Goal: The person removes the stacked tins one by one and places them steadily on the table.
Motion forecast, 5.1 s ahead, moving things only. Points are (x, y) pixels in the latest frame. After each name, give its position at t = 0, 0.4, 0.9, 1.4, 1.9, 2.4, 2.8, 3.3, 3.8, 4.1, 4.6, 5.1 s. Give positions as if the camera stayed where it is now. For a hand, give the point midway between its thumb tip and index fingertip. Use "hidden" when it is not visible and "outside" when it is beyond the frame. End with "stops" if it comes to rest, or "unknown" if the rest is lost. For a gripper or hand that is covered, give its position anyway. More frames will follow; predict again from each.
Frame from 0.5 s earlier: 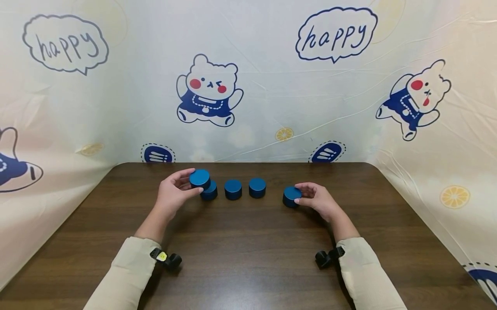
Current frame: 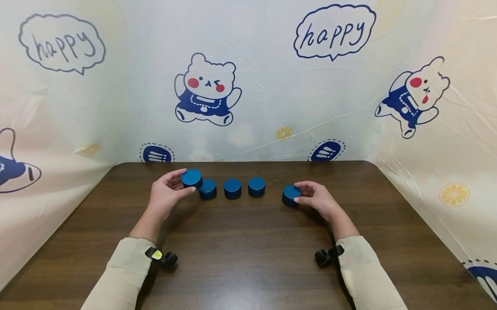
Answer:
round blue tin: (192, 180) (186, 181) (182, 184) (182, 189) (182, 192) (183, 192) (182, 192) (183, 191) (182, 191) (183, 191) (183, 191) hidden
round blue tin: (291, 195) (292, 195) (292, 196) (292, 196) (292, 196) (292, 195) (290, 195) (290, 194) (287, 190) (284, 189) (280, 187) hidden
left hand: (182, 178) (176, 179) (172, 182) (172, 189) stops
right hand: (288, 192) (288, 192) (288, 192) (288, 192) (288, 192) (287, 192) (287, 192) (284, 191) (281, 187) (278, 184) (274, 184) unknown

